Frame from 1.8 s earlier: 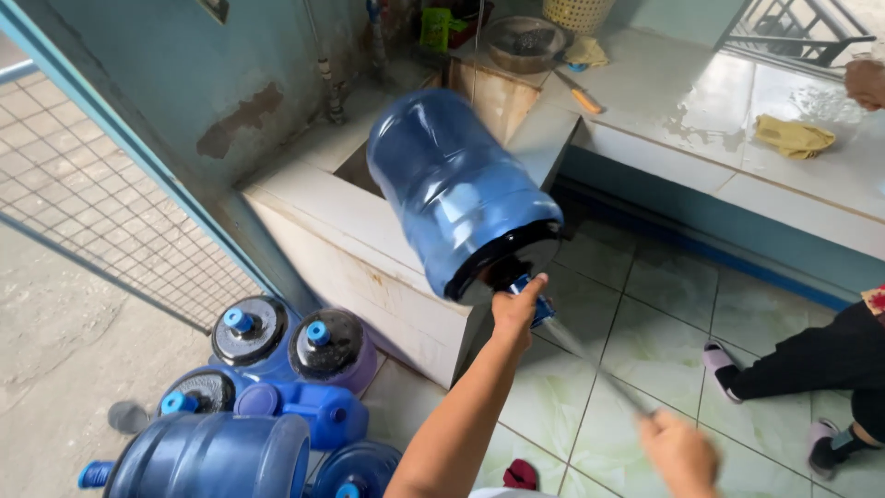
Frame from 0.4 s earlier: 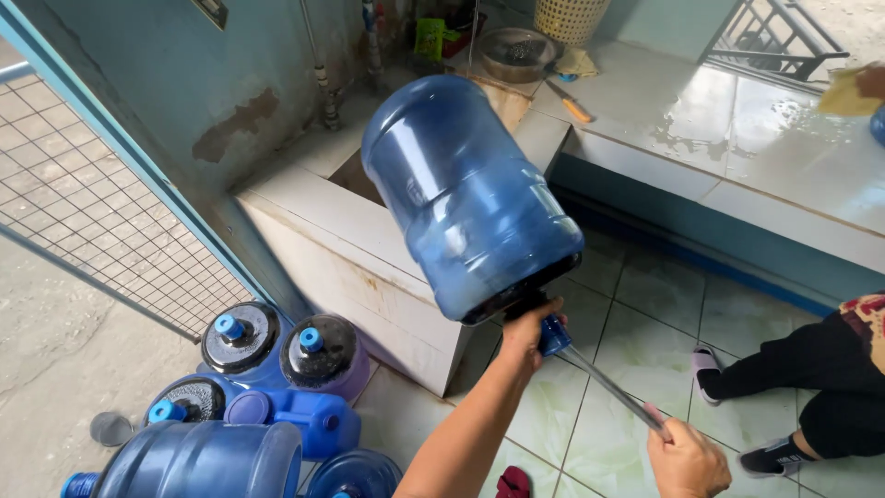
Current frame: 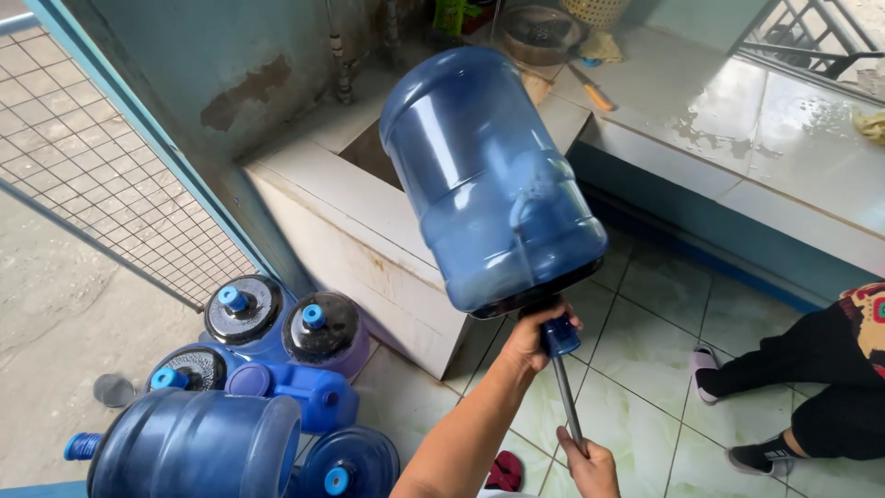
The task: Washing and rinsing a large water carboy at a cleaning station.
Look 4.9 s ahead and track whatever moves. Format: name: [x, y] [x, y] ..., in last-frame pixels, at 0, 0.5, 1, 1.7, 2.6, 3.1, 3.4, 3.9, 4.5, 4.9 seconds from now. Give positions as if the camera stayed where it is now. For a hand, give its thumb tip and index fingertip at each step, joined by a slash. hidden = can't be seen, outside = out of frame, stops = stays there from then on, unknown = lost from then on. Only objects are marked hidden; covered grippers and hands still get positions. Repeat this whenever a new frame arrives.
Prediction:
large blue water carboy: [491, 187] [504, 173] [461, 204] [447, 217] [453, 194] [459, 190] [473, 180] [482, 172] [476, 163] [466, 162]
long metal-handled bottle brush with white head: [559, 362] [565, 365] [574, 346] [627, 346] [564, 348] [557, 346] [567, 344] [578, 351] [553, 350] [571, 333]
left hand: [563, 304]/[565, 302] [571, 296]/[571, 295] [551, 279]/[549, 287] [555, 276]/[551, 283] [548, 281]/[547, 288] [553, 275]/[550, 275] [558, 283]/[557, 285] [574, 298]/[567, 293] [560, 288]/[559, 290] [550, 276]/[553, 281]
right hand: [564, 429]/[576, 456] [565, 432]/[573, 454] [650, 425]/[668, 448] [742, 381]/[757, 409] [629, 421]/[648, 444] [598, 435]/[615, 468] [629, 420]/[646, 450] [621, 399]/[635, 428] [557, 416]/[573, 448] [643, 413]/[658, 439]

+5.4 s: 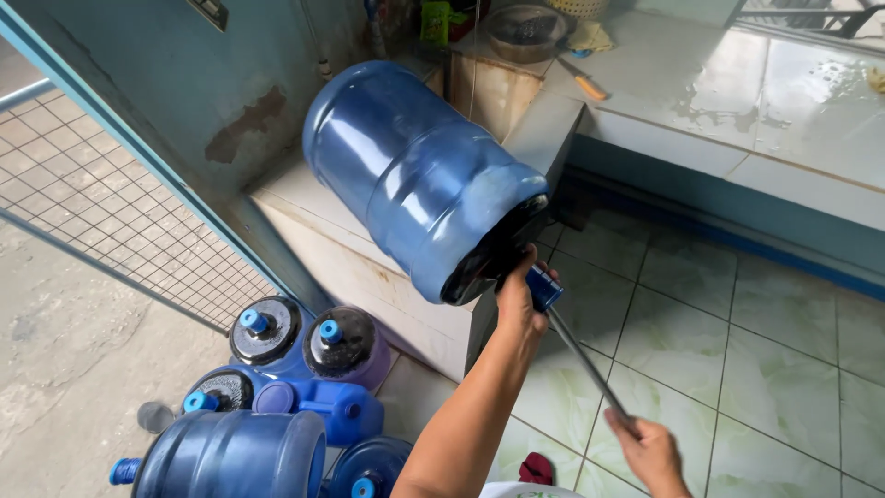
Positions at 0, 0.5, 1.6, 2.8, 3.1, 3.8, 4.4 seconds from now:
large blue water carboy: [426, 183] [428, 166] [454, 169] [431, 150] [450, 90] [445, 131] [448, 129]
long metal-handled bottle brush with white head: [560, 326] [572, 308] [558, 342] [661, 362] [652, 246] [590, 85] [543, 21]
left hand: [531, 249]/[530, 253] [539, 259]/[539, 267] [549, 271]/[548, 273] [515, 161]/[520, 172] [522, 80]/[522, 97] [442, 70]/[454, 73] [425, 109]/[441, 103]
right hand: [607, 417]/[619, 441] [655, 371]/[672, 394] [576, 409]/[585, 443] outside [671, 320]/[687, 330] [611, 119]/[618, 117] [552, 38]/[555, 22]

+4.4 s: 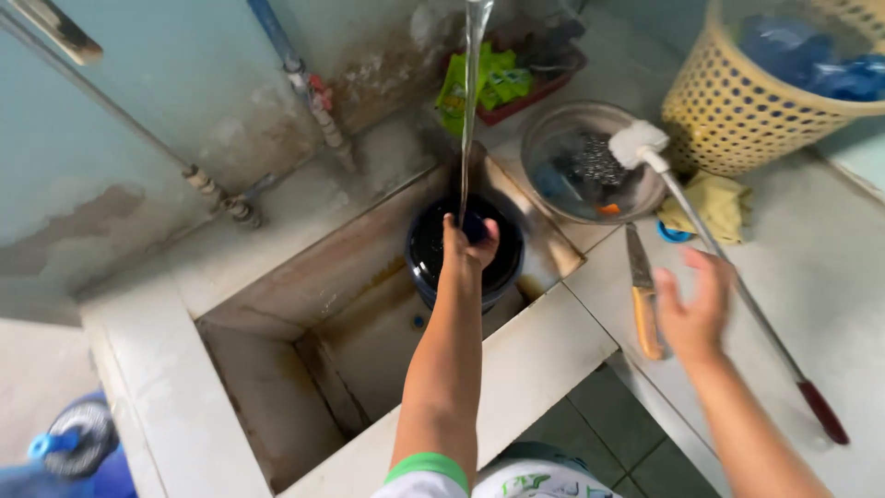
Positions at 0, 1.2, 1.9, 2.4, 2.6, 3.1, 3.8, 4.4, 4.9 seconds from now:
large blue water carboy: [463, 256] [449, 289] [414, 321] [395, 327] [371, 344] [363, 342] [391, 311] [404, 318] [424, 330]
small orange scrub brush: [608, 209] hidden [591, 203] [581, 195] [516, 239] [368, 392] [409, 307] [412, 294] [458, 279]
left hand: [444, 214]/[473, 213] [454, 267]/[432, 249] [335, 330]/[326, 340] [336, 324]/[319, 321] [292, 343]/[280, 346] [313, 338]/[290, 345] [350, 313]/[327, 314] [375, 323]/[356, 322] [369, 367]/[354, 357]
right hand: [656, 274]/[677, 254] [604, 232]/[602, 217] [603, 182]/[623, 183] [589, 211]/[581, 192] [532, 257]/[526, 247] [355, 378]/[369, 370] [406, 306]/[403, 297] [412, 298]/[410, 292] [444, 284]/[449, 282]

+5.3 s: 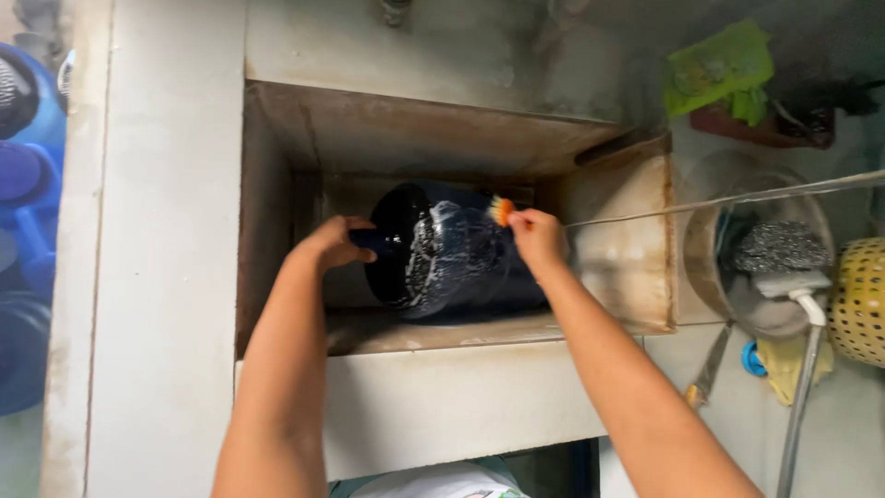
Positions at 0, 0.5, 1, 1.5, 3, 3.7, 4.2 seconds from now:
large blue water carboy: [459, 252] [466, 241] [459, 244] [466, 241] [474, 234] [476, 227] [486, 247]
small orange scrub brush: [509, 214] [506, 212] [495, 253] [477, 263] [488, 190] [499, 223] [518, 270]
left hand: [373, 262]/[376, 232] [378, 193]/[342, 217] [352, 186]/[329, 201] [372, 183]/[345, 196] [423, 187]/[407, 174] [414, 165]/[390, 158] [387, 189]/[363, 205]
right hand: [507, 219]/[511, 222] [507, 215]/[513, 214] [497, 246]/[502, 241] [482, 259]/[484, 250] [489, 203]/[493, 199] [504, 230]/[506, 220] [525, 265]/[530, 255]

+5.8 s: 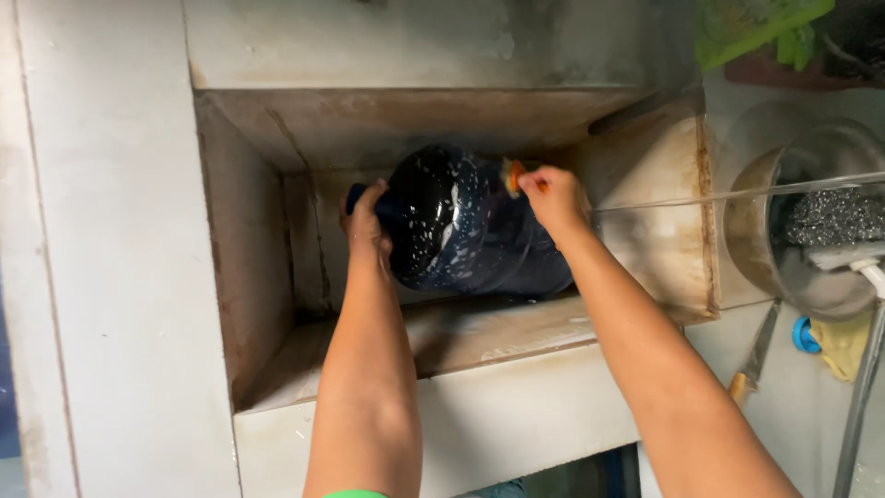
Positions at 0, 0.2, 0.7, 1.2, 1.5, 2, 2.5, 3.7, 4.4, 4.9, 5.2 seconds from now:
large blue water carboy: [477, 224] [483, 221] [479, 224] [470, 230] [463, 233] [454, 235] [461, 226] [467, 246] [473, 241] [471, 244] [467, 247]
small orange scrub brush: [520, 178] [498, 221] [490, 232] [470, 246] [479, 167] [506, 193] [520, 182] [545, 242] [549, 165] [501, 178] [513, 237]
left hand: [379, 183]/[366, 184] [375, 177]/[364, 180] [354, 180]/[344, 198] [337, 189]/[340, 213] [353, 192]/[357, 195] [337, 204]/[336, 202] [337, 186]/[342, 185] [417, 161]/[349, 162] [471, 246]/[453, 172] [454, 200]/[453, 179] [425, 183]/[392, 183]
right hand: [520, 185]/[525, 186] [500, 215]/[503, 212] [490, 227]/[497, 222] [474, 233]/[481, 227] [483, 172]/[489, 174] [502, 201]/[510, 202] [517, 193]/[524, 193] [552, 236]/[554, 229] [552, 169]/[559, 163] [507, 184]/[511, 179] [524, 239]/[528, 237]

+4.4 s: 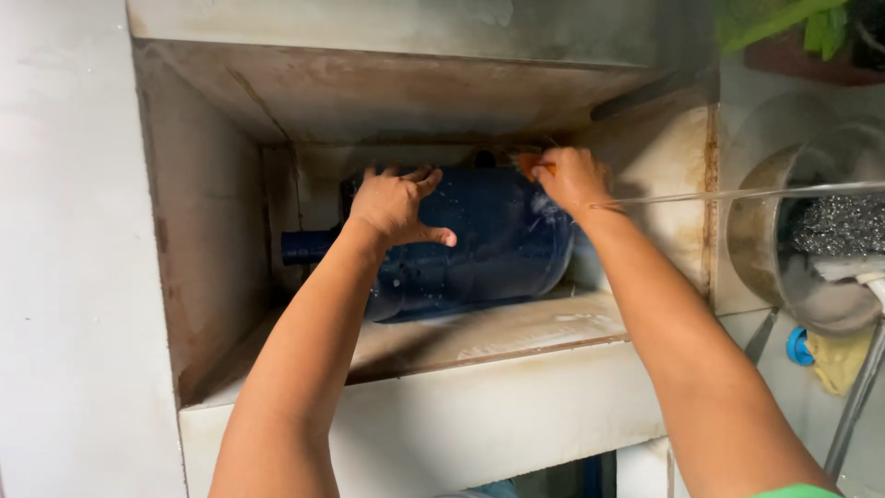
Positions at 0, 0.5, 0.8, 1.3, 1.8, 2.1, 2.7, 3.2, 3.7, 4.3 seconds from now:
large blue water carboy: [454, 242] [452, 245] [450, 246] [437, 235] [422, 242] [417, 244] [414, 242] [420, 241] [422, 242] [420, 228]
small orange scrub brush: [534, 166] [483, 179] [494, 239] [576, 240] [527, 208] [516, 263] [486, 235] [456, 208] [442, 181] [558, 256]
left hand: [451, 247]/[436, 171] [436, 200]/[436, 178] [408, 182]/[375, 180] [396, 213]/[348, 168] [401, 284]/[379, 183] [397, 285]/[375, 186] [416, 285]/[393, 186] [423, 282]/[399, 182] [417, 282]/[382, 185] [395, 233]/[324, 177]
right hand: [536, 170]/[544, 164] [489, 185]/[494, 180] [505, 241]/[510, 239] [534, 228]/[550, 226] [532, 224]/[530, 203] [532, 269]/[518, 236] [500, 247]/[494, 224] [462, 222]/[460, 208] [451, 193]/[454, 186] [523, 261]/[541, 227]

